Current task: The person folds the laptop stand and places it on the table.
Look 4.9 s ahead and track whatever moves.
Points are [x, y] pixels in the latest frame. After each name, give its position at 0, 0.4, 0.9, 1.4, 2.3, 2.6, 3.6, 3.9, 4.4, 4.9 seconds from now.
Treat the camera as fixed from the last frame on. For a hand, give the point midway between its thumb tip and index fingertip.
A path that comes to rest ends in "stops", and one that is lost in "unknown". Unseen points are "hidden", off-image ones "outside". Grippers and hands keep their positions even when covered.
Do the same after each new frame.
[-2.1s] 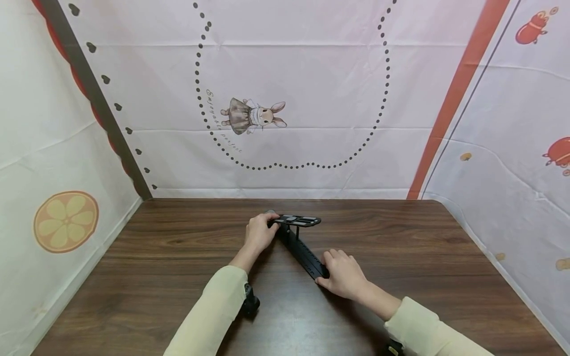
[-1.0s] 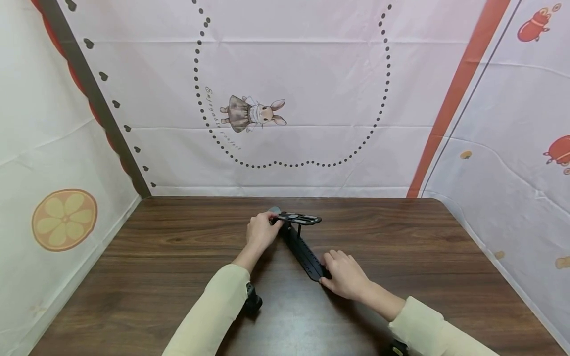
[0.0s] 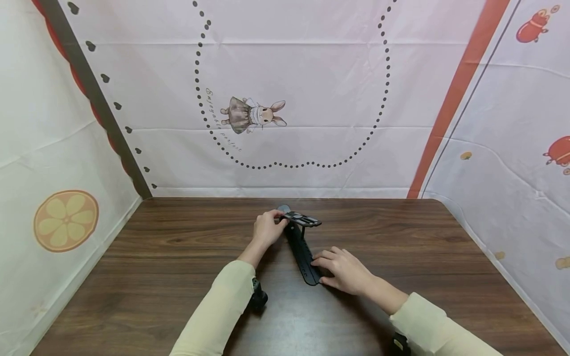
left hand: [283, 216] [284, 216] [286, 215] [284, 215] [283, 216] [282, 216] [285, 230] stops
right hand: [312, 274] [310, 276] [304, 279] [299, 280] [295, 279] [297, 272] [301, 233] [296, 233] stops

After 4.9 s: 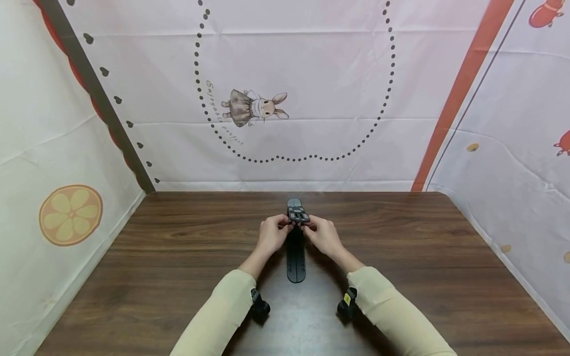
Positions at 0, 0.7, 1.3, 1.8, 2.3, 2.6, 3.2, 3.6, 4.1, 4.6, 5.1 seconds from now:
left hand: [289, 225] [289, 222] [288, 219] [287, 216] [283, 212] [284, 212] [285, 214] [284, 219] [285, 226] [285, 230] [284, 231]
right hand: [298, 226] [298, 224] [301, 220] [300, 218] [300, 216] [300, 211] [300, 214] [300, 220] [300, 227] stops

